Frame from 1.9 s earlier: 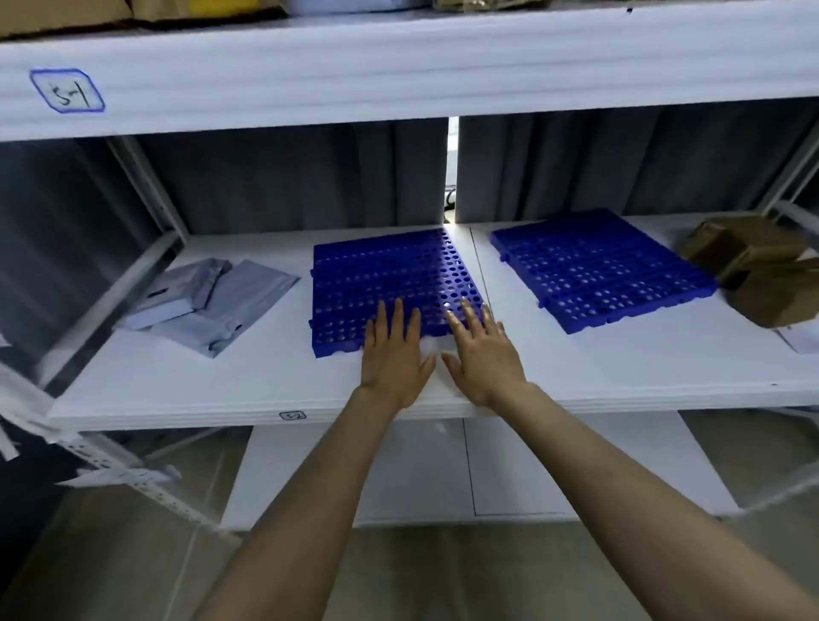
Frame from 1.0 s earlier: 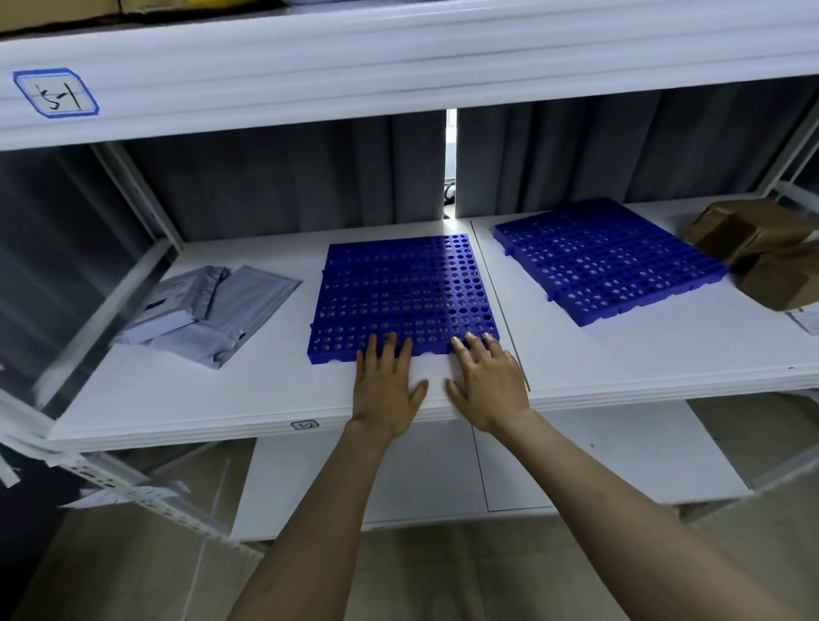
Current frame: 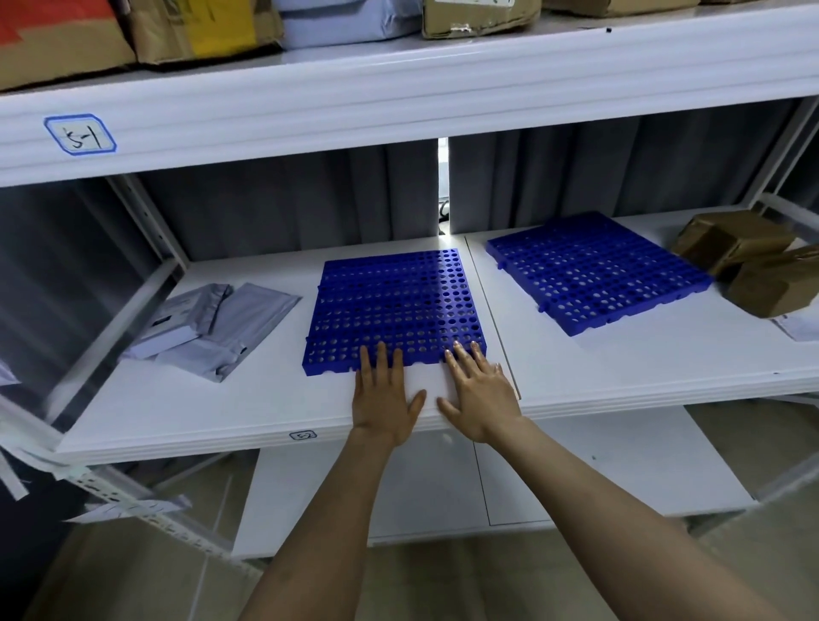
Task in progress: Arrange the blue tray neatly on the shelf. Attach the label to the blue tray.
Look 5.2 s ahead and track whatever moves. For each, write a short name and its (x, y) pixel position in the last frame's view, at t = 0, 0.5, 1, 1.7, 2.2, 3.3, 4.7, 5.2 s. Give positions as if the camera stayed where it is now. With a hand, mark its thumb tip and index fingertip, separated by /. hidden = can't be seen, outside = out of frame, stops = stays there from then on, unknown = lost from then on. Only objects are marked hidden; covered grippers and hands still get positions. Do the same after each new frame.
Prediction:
blue perforated plastic tray: (596, 269) (596, 269) (603, 265) (606, 275) (596, 283) (583, 286) stops
left hand: (423, 384)/(392, 343) (422, 382)/(390, 343) (526, 347)/(497, 303) (579, 346)/(565, 315) (567, 351)/(547, 327) (561, 353)/(547, 316) (780, 353)/(758, 329) (773, 306)/(775, 326)
right hand: (435, 391)/(448, 343) (435, 393)/(446, 345) (560, 331)/(587, 295) (593, 355)/(589, 336) (595, 370)/(602, 338) (589, 340)/(595, 315) (816, 325)/(811, 308) (755, 331)/(757, 321)

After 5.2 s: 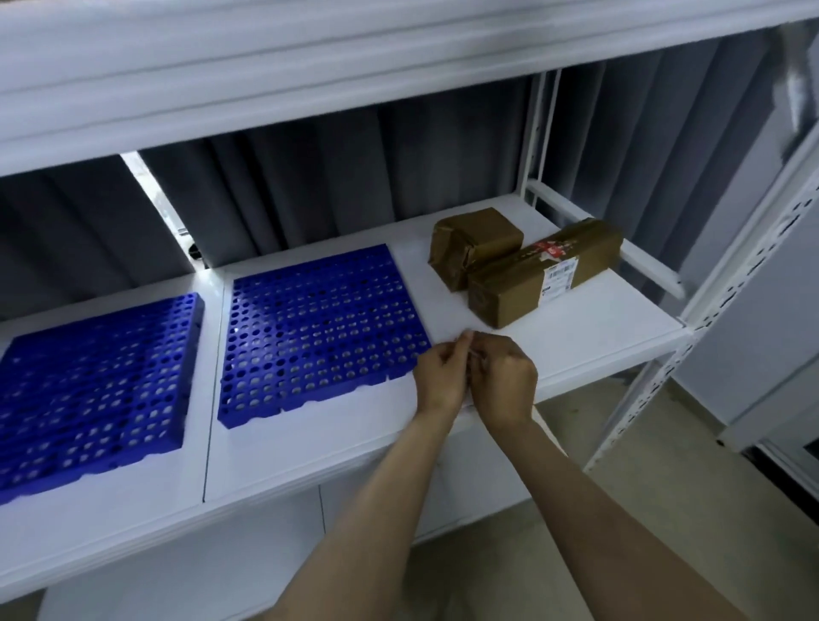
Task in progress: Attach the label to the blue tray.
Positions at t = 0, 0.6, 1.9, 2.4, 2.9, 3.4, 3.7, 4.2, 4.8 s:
white paper label: hidden (351, 389) (340, 370) (57, 473) (36, 455) (57, 450) (34, 455) (32, 457) (29, 460)
left hand: (469, 332)/(479, 351) (327, 395)/(332, 409) (328, 382)/(323, 384) (21, 486)/(27, 497) outside (29, 487)/(20, 458) (26, 492)/(26, 451) (7, 498)/(6, 452) (62, 463)/(46, 406)
right hand: (468, 356)/(466, 346) (349, 389)/(369, 356) (354, 381)/(358, 380) (60, 477)/(62, 484) (44, 453)/(55, 466) (57, 458)/(57, 454) (27, 479)/(61, 449) (63, 479)/(66, 448) (79, 470)/(101, 425)

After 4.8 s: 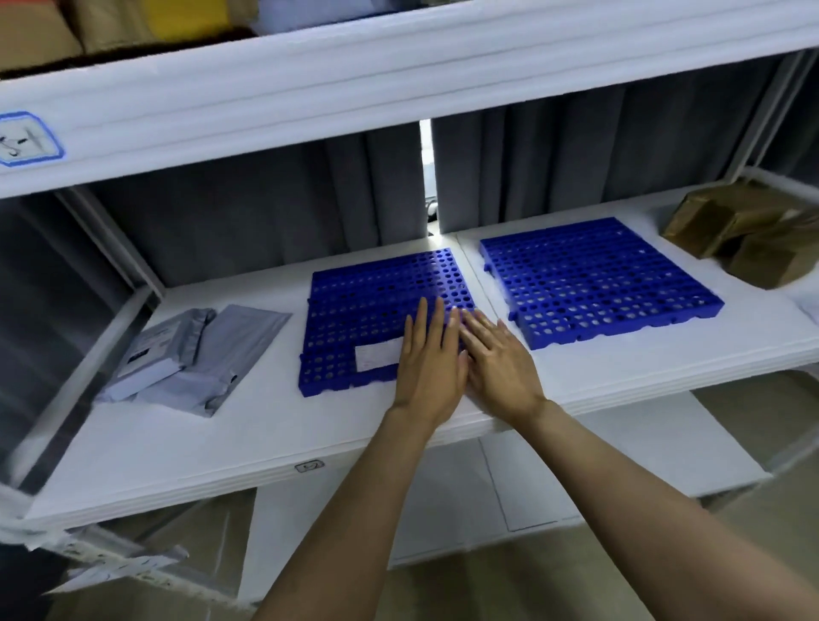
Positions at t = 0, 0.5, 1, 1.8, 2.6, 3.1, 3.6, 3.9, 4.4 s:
white paper label: outside outside outside (790, 253) (677, 288) (653, 286) (662, 291) (671, 291) (671, 295)
left hand: (466, 342)/(452, 298) (786, 324)/(777, 283) (801, 305)/(774, 290) (696, 284)/(694, 279) (603, 307)/(592, 311) (587, 304)/(584, 309) (601, 318)/(591, 307) (614, 324)/(606, 304) (619, 326)/(606, 296)
right hand: (462, 354)/(459, 327) (811, 328)/outside outside (733, 274)/(720, 253) (646, 288)/(640, 295) (622, 300)/(630, 305) (624, 318)/(618, 301) (633, 316)/(616, 302) (641, 330)/(627, 311)

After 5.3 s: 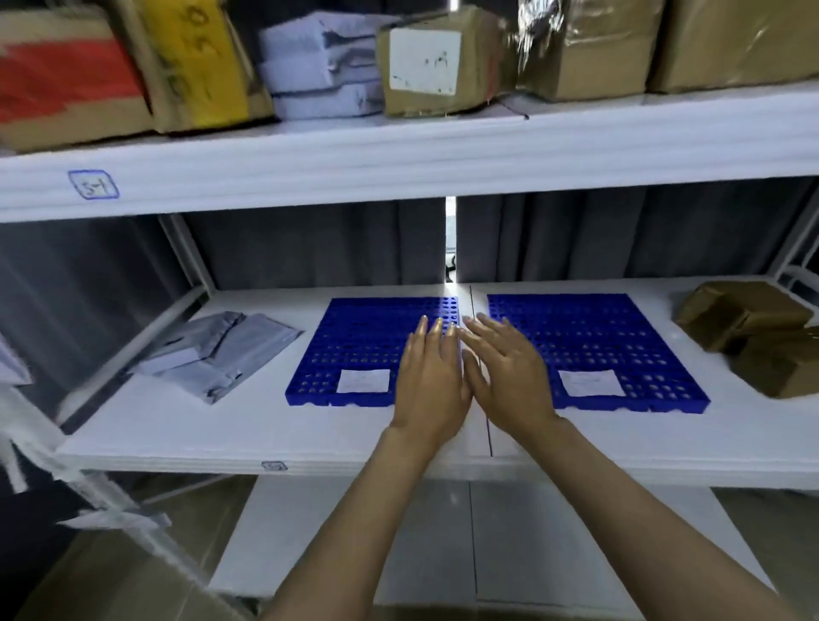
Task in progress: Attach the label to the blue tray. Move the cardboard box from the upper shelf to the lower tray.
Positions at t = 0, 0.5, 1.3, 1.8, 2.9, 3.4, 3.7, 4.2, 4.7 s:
cardboard box with wide red tape: (67, 79) (67, 79) (67, 79) (60, 77) outside outside (191, 411) (399, 368) (549, 351)
left hand: (467, 357)/(451, 318) (392, 87)/(401, 47) (102, 59)/outside (49, 66)/outside outside outside (161, 449)/(192, 429) (359, 410)/(366, 377) (519, 361)/(521, 356)
right hand: (466, 347)/(459, 327) (434, 53)/(420, 17) (98, 41)/outside (18, 25)/(95, 13) outside/(8, 15) (12, 364)/(25, 266) (218, 447)/(222, 383) (424, 389)/(426, 386) (603, 362)/(582, 361)

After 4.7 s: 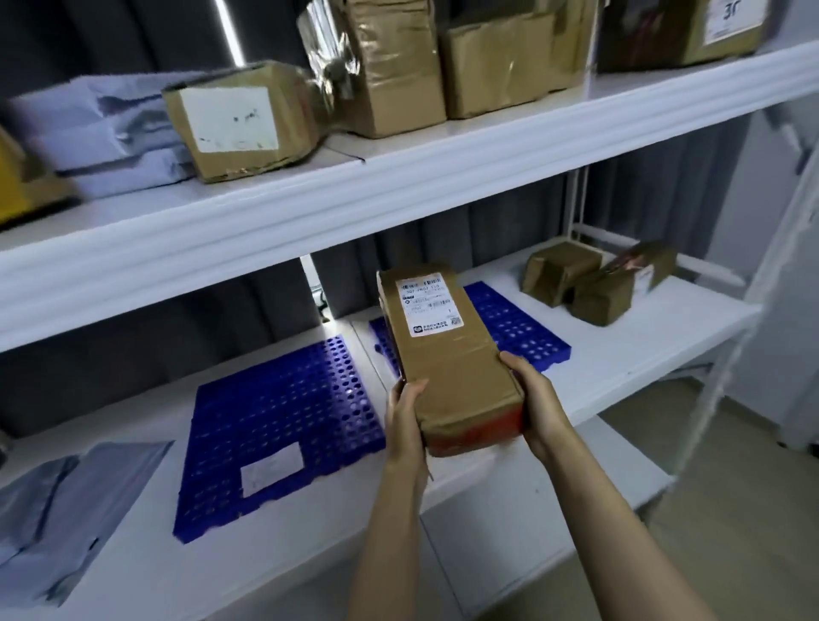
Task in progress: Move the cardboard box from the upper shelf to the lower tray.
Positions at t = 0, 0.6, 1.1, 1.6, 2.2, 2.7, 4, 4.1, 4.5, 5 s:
cardboard box with wide red tape: (448, 359) (507, 293) stops
long narrow cardboard box: (623, 282) (623, 282) (623, 282) (623, 282) (623, 282) (614, 287) (575, 305) (549, 317) (478, 366) (426, 389)
left hand: (428, 380)/(426, 373) (495, 293)/(490, 301) (494, 309)/(490, 311) (502, 304)/(491, 282) (612, 274)/(592, 257) (636, 292)/(610, 272) (600, 308)/(593, 303) (576, 322)/(562, 313) (474, 395)/(474, 390) (399, 434)/(410, 427)
right hand: (495, 353)/(478, 358) (556, 280)/(543, 283) (555, 298)/(540, 296) (558, 294)/(543, 294) (629, 268)/(617, 264) (702, 281)/(686, 281) (638, 303)/(634, 299) (616, 314)/(612, 308) (526, 378)/(533, 360) (450, 430)/(458, 400)

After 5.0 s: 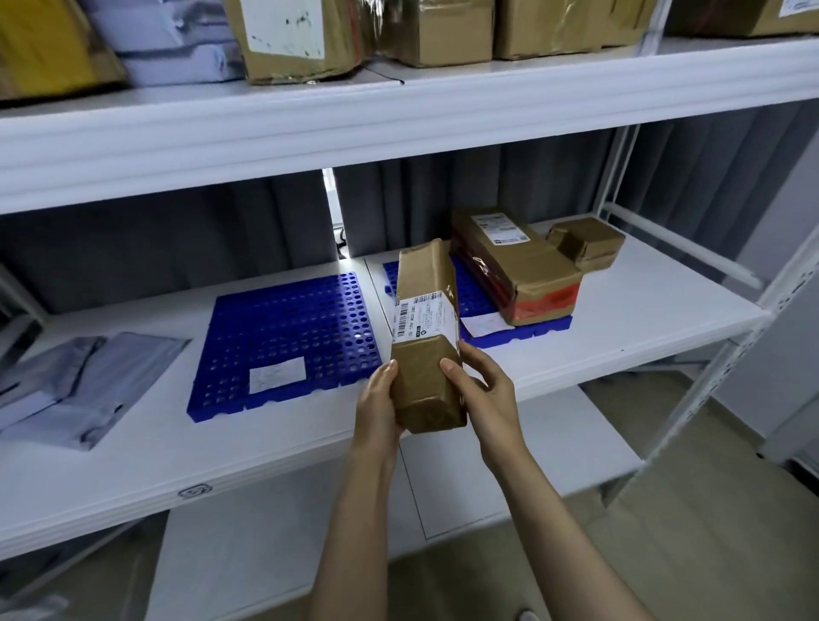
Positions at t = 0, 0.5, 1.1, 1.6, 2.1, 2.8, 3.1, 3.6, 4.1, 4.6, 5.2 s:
long narrow cardboard box: (426, 333) (429, 333) (430, 275) (432, 251) (454, 244) (452, 248) (470, 252) (477, 259) stops
left hand: (395, 359)/(406, 355) (422, 364)/(407, 350) (425, 295)/(413, 289) (445, 272)/(418, 277) (447, 263)/(449, 270) (469, 258)/(420, 261) (488, 271)/(448, 267) (462, 278)/(460, 276) (491, 311)/(491, 285) (631, 240)/(653, 196) outside
right hand: (441, 360)/(454, 338) (458, 352)/(454, 339) (461, 288)/(463, 290) (449, 283)/(459, 272) (485, 273)/(483, 258) (497, 271)/(497, 257) (525, 259)/(525, 254) (536, 280)/(533, 268) (536, 306)/(532, 284) (649, 245)/(649, 201) outside

